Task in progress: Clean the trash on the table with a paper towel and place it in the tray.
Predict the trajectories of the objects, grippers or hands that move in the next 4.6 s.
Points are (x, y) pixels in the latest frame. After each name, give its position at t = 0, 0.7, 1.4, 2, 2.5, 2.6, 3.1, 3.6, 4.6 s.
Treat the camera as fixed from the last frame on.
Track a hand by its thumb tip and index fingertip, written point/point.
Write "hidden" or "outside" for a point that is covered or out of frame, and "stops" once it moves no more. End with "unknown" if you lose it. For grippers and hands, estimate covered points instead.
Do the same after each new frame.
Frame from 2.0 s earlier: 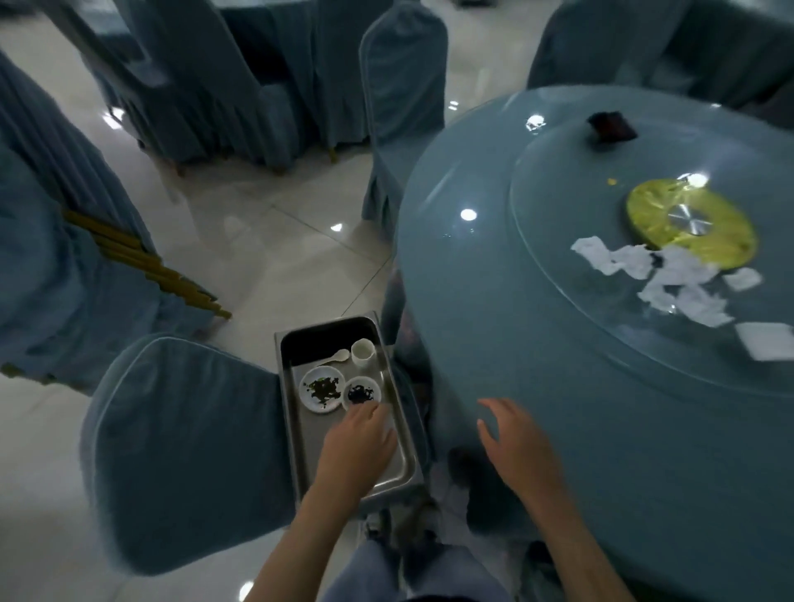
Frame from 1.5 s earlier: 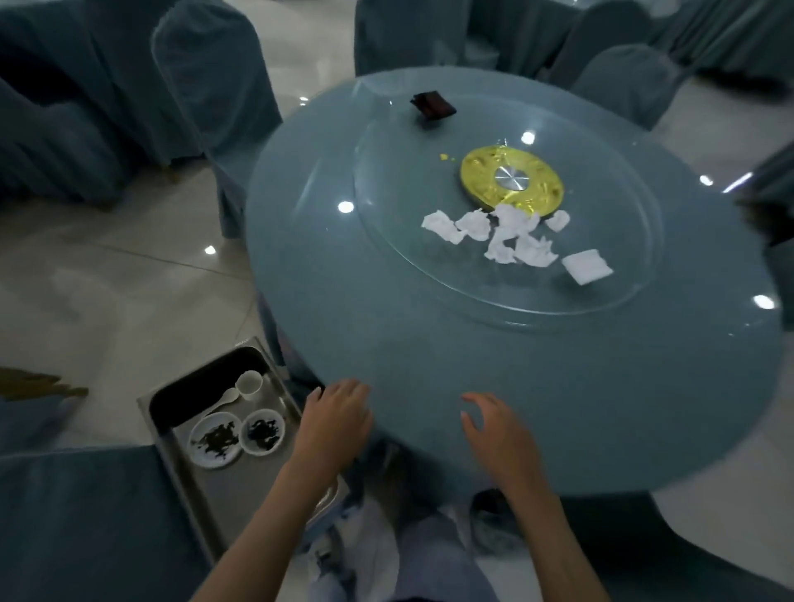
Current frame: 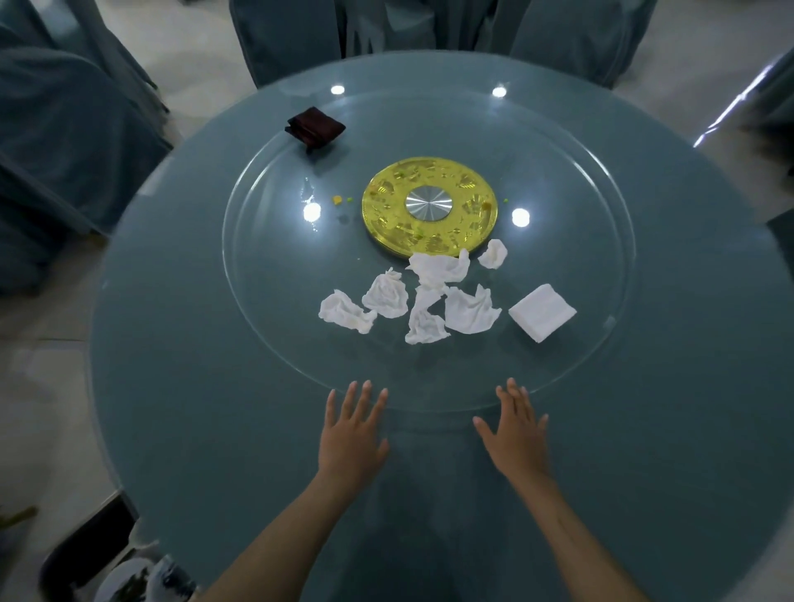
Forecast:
crumpled white paper towels: (422, 300) (472, 300) (435, 312) (413, 316) (421, 304) (421, 304) (460, 259) (499, 219) (460, 257)
left hand: (381, 468)/(379, 412) (302, 353)/(318, 322) (335, 347)/(338, 322) (335, 345)/(338, 322) (333, 330)/(333, 312) (332, 332)/(331, 314) (334, 323)/(326, 310) (332, 315)/(323, 304) (332, 312)/(322, 305)
right hand: (478, 417)/(502, 388) (466, 319)/(480, 294) (456, 324)/(444, 302) (412, 334)/(402, 317) (428, 321)/(413, 308) (433, 316)/(418, 297) (451, 287)/(457, 272) (508, 238)/(506, 209) (438, 267)/(452, 257)

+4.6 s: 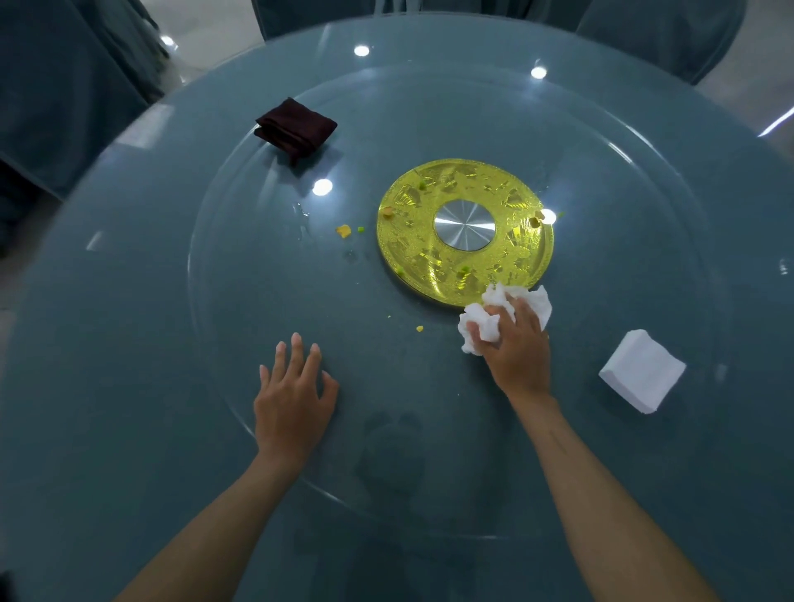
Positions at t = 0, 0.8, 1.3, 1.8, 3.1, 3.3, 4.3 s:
crumpled white paper towels: (501, 315) (447, 333) (451, 341) (531, 348) (494, 256) (488, 259) (426, 277)
left hand: (321, 376)/(310, 357) (339, 406)/(331, 381) (351, 426)/(355, 421) (310, 378)/(317, 359) (334, 393)/(339, 375) (331, 392)/(336, 372) (352, 412)/(355, 393)
right hand: (470, 325)/(488, 308) (437, 350)/(428, 321) (448, 359)/(433, 336) (528, 362)/(518, 336) (499, 272)/(488, 251) (498, 278)/(485, 258) (429, 292)/(423, 268)

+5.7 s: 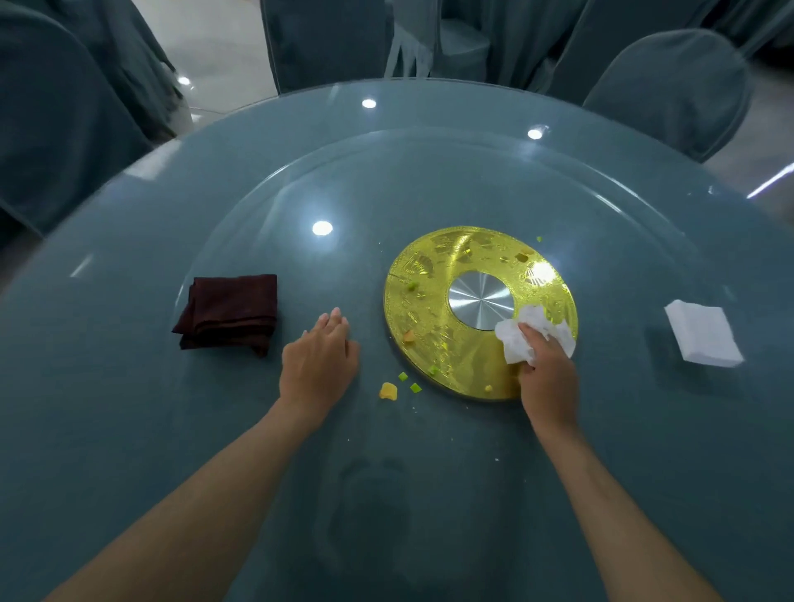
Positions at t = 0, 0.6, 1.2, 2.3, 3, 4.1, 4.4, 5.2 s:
crumpled white paper towels: (531, 335) (524, 353) (566, 245) (444, 252) (430, 284) (539, 368) (467, 408) (387, 395)
yellow and green food scraps: (397, 387) (397, 387) (397, 387) (397, 387) (397, 387) (397, 387) (397, 387) (361, 484)
left hand: (340, 350)/(341, 340) (338, 303)/(342, 284) (346, 294)/(348, 283) (335, 310)/(340, 300) (331, 302)/(336, 289) (281, 443)/(292, 412) (291, 516)/(291, 484) (293, 538)/(291, 492)
right hand: (537, 366)/(523, 325) (532, 383)/(517, 338) (563, 264)/(562, 240) (452, 275)/(431, 250) (454, 307)/(428, 273) (543, 388)/(520, 354) (473, 452)/(445, 398) (378, 410)/(367, 376)

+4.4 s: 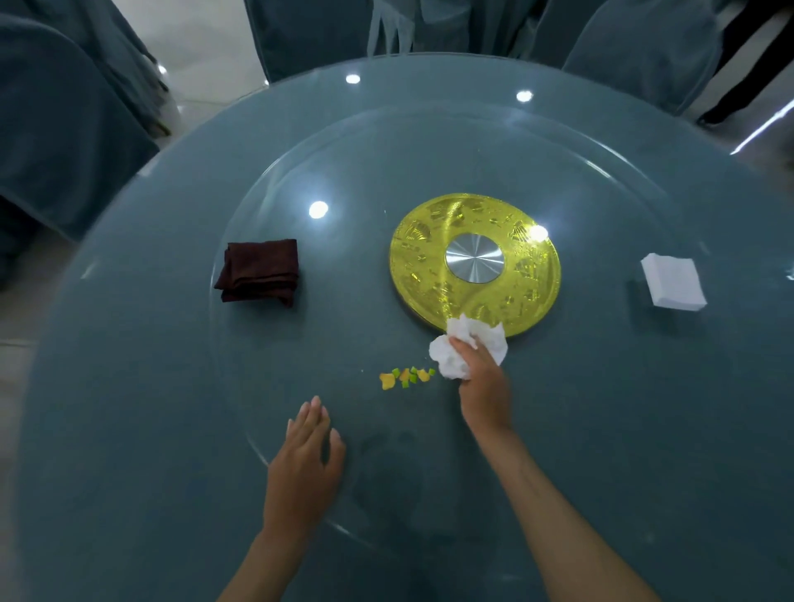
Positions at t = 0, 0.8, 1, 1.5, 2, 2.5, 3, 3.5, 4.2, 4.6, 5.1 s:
crumpled white paper towels: (468, 346) (400, 341) (388, 396) (443, 393) (435, 440) (495, 498) outside outside outside outside outside
yellow and green food scraps: (406, 377) (393, 405) (363, 422) (388, 488) (393, 492) (395, 501) stops
left hand: (333, 437)/(328, 417) (335, 457)/(329, 424) (335, 460)/(328, 425) (326, 455)/(323, 422) (333, 461)/(329, 423) (306, 540)/(316, 492) outside outside outside outside outside
right hand: (475, 382)/(449, 341) (394, 353)/(382, 327) (395, 419)/(368, 382) (461, 421)/(430, 381) (435, 472)/(409, 437) (506, 541)/(481, 477) outside outside outside outside outside

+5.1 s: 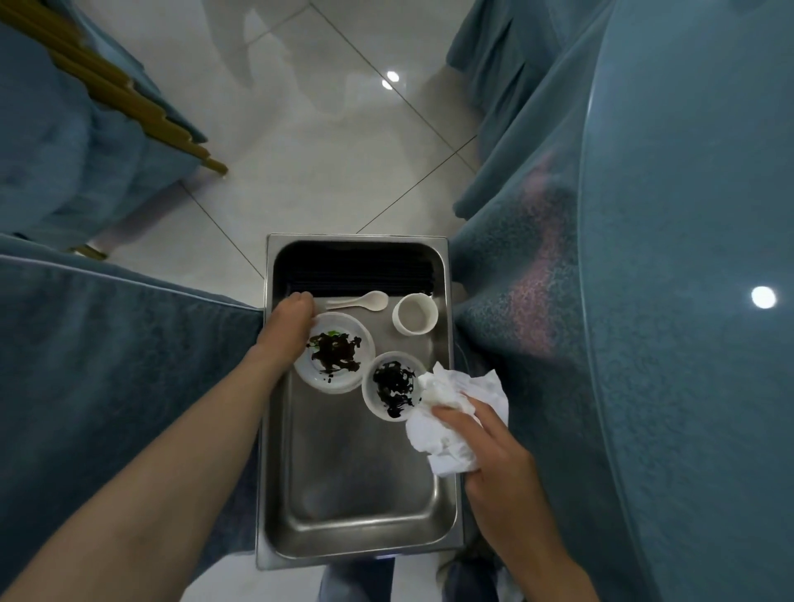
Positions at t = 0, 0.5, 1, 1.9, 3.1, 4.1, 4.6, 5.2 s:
crumpled white paper towels: (455, 416) (502, 451) outside outside outside outside outside outside
small white plate with dark leftovers: (334, 351) (316, 325) (626, 453) outside outside outside outside (792, 531)
left hand: (307, 321)/(309, 318) (255, 324)/(264, 316) (675, 525)/(685, 496) outside outside outside outside outside
right hand: (470, 457)/(431, 410) (520, 499)/(468, 440) outside outside outside outside outside outside

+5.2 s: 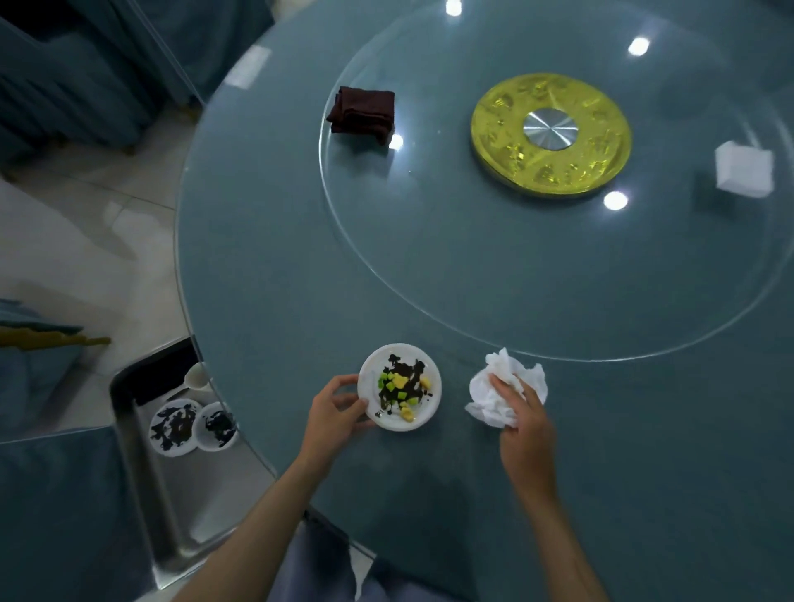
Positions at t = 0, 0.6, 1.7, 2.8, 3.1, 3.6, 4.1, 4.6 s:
crumpled white paper towels: (505, 389) (471, 427) (331, 542) (192, 481) (231, 466) (238, 471) (225, 472) (212, 485)
small white plate with dark leftovers: (399, 387) (344, 473) (285, 562) (151, 504) (176, 486) (167, 462) (167, 431) (170, 428)
yellow and green food scraps: (403, 391) (349, 476) (291, 561) (159, 504) (181, 485) (173, 461) (173, 429) (174, 425)
left hand: (368, 403)/(365, 386) (310, 483)/(312, 464) (258, 573)/(260, 551) (142, 537)/(136, 525) (166, 515)/(161, 502) (156, 487)/(151, 478) (157, 459)/(151, 450) (165, 483)/(169, 468)
right hand: (514, 425)/(491, 379) (475, 472)/(453, 423) (341, 575)/(314, 540) (193, 492)/(182, 477) (236, 482)/(220, 471) (238, 484)/(233, 466) (213, 498)/(226, 449) (202, 508)/(213, 464)

